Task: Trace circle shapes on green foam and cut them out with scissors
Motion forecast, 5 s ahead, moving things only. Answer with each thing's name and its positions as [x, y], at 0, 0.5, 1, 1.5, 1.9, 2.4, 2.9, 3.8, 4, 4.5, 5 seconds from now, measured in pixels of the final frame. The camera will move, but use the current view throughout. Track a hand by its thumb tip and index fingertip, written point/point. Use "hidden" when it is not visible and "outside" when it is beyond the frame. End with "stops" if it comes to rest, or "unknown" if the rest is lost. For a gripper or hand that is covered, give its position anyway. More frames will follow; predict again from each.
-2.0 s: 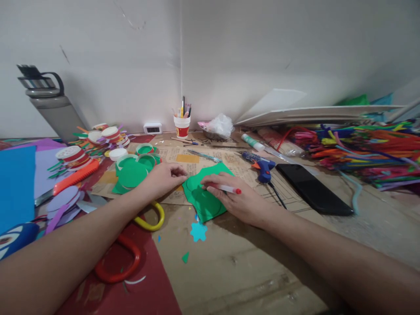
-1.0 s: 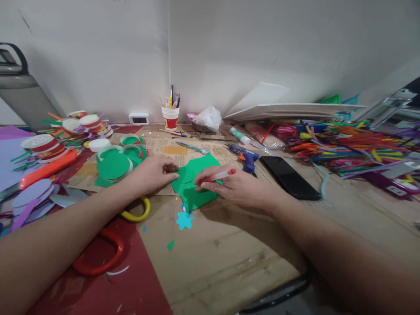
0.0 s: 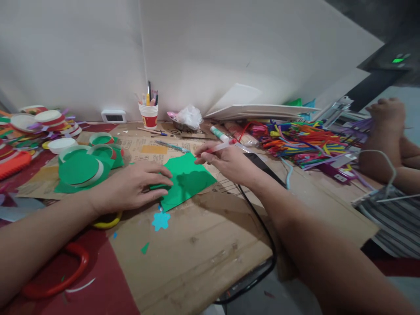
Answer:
green foam sheet: [183, 181] [180, 184] [179, 185] [177, 186] [176, 185] [177, 185] [176, 185] [176, 185] [176, 185] [176, 184] [172, 183]
translucent pen with red ends: [217, 148] [207, 163] [209, 160] [206, 164] [206, 164] [217, 148] [204, 166] [215, 151] [210, 156] [208, 158] [205, 159]
left hand: [165, 191]/[173, 188] [166, 192]/[168, 196] [165, 191]/[165, 196] [163, 176]/[163, 180] [162, 178]/[160, 175] [162, 177]/[160, 175] [162, 178]/[160, 172] [162, 178]/[160, 172] [162, 178]/[160, 172] [163, 178]/[162, 166] [151, 184]/[162, 161]
right hand: [201, 154]/[196, 158] [196, 171]/[194, 180] [196, 169]/[193, 177] [196, 172]/[193, 182] [195, 172]/[193, 181] [200, 155]/[194, 159] [195, 173]/[192, 180] [198, 159]/[193, 164] [197, 161]/[193, 166] [199, 160]/[195, 166] [199, 163]/[197, 170]

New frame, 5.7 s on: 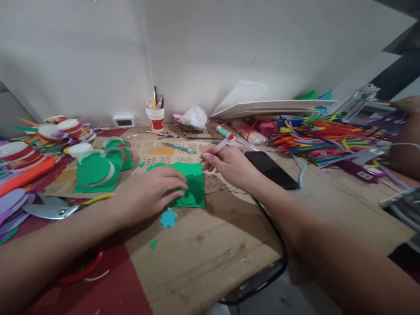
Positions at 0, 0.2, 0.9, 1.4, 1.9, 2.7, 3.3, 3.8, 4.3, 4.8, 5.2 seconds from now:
translucent pen with red ends: [218, 148] [215, 152] [212, 158] [211, 157] [214, 158] [215, 157] [214, 155] [212, 156] [214, 157] [207, 163] [207, 164]
left hand: [183, 190]/[187, 190] [187, 203]/[191, 202] [184, 199]/[188, 202] [181, 203]/[188, 204] [180, 205]/[192, 204] [185, 202]/[193, 204] [181, 203]/[194, 202] [182, 204]/[195, 202] [181, 204]/[194, 203] [179, 203]/[196, 199] [178, 201]/[196, 198]
right hand: [203, 155]/[202, 165] [201, 158]/[200, 168] [195, 164]/[192, 172] [196, 163]/[194, 171] [196, 162]/[194, 168] [198, 162]/[197, 168] [196, 160]/[196, 169] [195, 160]/[194, 165] [196, 165]/[197, 170] [194, 169]/[197, 177] [193, 172]/[197, 182]

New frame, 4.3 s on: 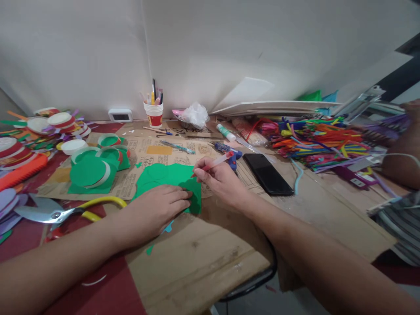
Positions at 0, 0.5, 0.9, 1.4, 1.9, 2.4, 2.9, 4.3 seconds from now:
translucent pen with red ends: [213, 164] [206, 168] stops
right hand: [195, 171]/[195, 176] [192, 174]/[195, 182] [191, 177]/[195, 186] [191, 177]/[195, 187] [191, 177]/[195, 187] [191, 178]/[195, 187] [192, 177]/[196, 187] [195, 180]/[203, 190]

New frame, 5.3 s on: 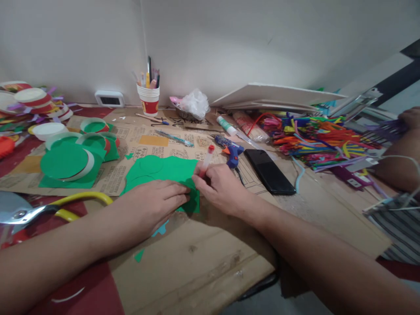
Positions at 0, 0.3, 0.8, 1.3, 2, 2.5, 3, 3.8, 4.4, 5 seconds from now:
translucent pen with red ends: [204, 164] [203, 164] [204, 165] [202, 166] [201, 170] [212, 162] [201, 174] [200, 178] [202, 173] [205, 175]
left hand: [173, 204]/[190, 200] [173, 204]/[190, 202] [172, 204]/[190, 201] [172, 204]/[190, 203] [174, 204]/[190, 204] [174, 205]/[191, 202] [174, 209]/[188, 209] [172, 210]/[185, 211] [175, 209]/[188, 209] [166, 205]/[188, 204]
right hand: [195, 177]/[201, 188] [195, 179]/[202, 190] [196, 181]/[201, 191] [196, 183]/[201, 193] [195, 187]/[199, 197] [200, 179]/[201, 191] [189, 192]/[198, 204] [188, 197]/[194, 206] [191, 191]/[202, 201] [188, 190]/[193, 199]

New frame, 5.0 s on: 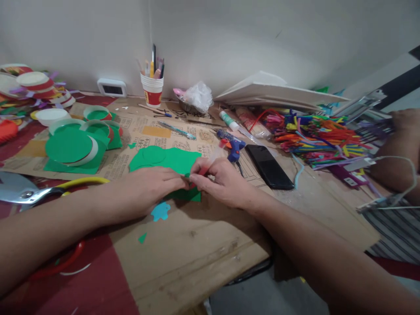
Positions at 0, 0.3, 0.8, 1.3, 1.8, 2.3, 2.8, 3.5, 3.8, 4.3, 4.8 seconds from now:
translucent pen with red ends: [207, 164] [206, 168] [201, 175] [201, 175] [205, 174] [203, 176] [204, 173] [214, 153] [211, 156] stops
left hand: [168, 193]/[188, 193] [170, 189]/[177, 196] [174, 192]/[177, 199] [174, 192]/[177, 199] [174, 192]/[179, 198] [173, 192]/[179, 198] [172, 192]/[180, 197] [179, 203]/[184, 196] [182, 211]/[188, 195] [189, 221]/[189, 197] [194, 235]/[190, 195]
right hand: [190, 178]/[195, 188] [184, 187]/[188, 191] [180, 192]/[185, 195] [181, 193]/[185, 196] [185, 191]/[189, 195] [186, 192]/[192, 197] [188, 191]/[195, 197] [195, 161]/[198, 168] [193, 164]/[195, 170] stops

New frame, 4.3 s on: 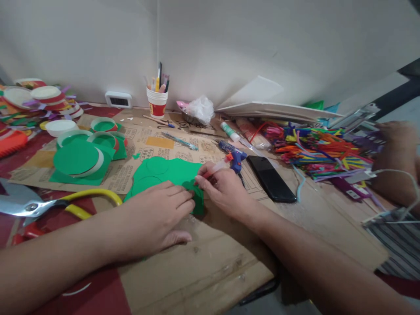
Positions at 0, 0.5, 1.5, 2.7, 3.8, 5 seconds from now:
left hand: [193, 236]/[193, 210] [198, 251]/[194, 207] [199, 253]/[192, 208] [202, 251]/[195, 205] [202, 255]/[195, 206] [203, 258]/[195, 206]
right hand: [197, 177]/[199, 183] [195, 176]/[197, 183] [187, 177]/[188, 182] [192, 176]/[195, 183] [196, 176]/[198, 183] [191, 172]/[193, 180]

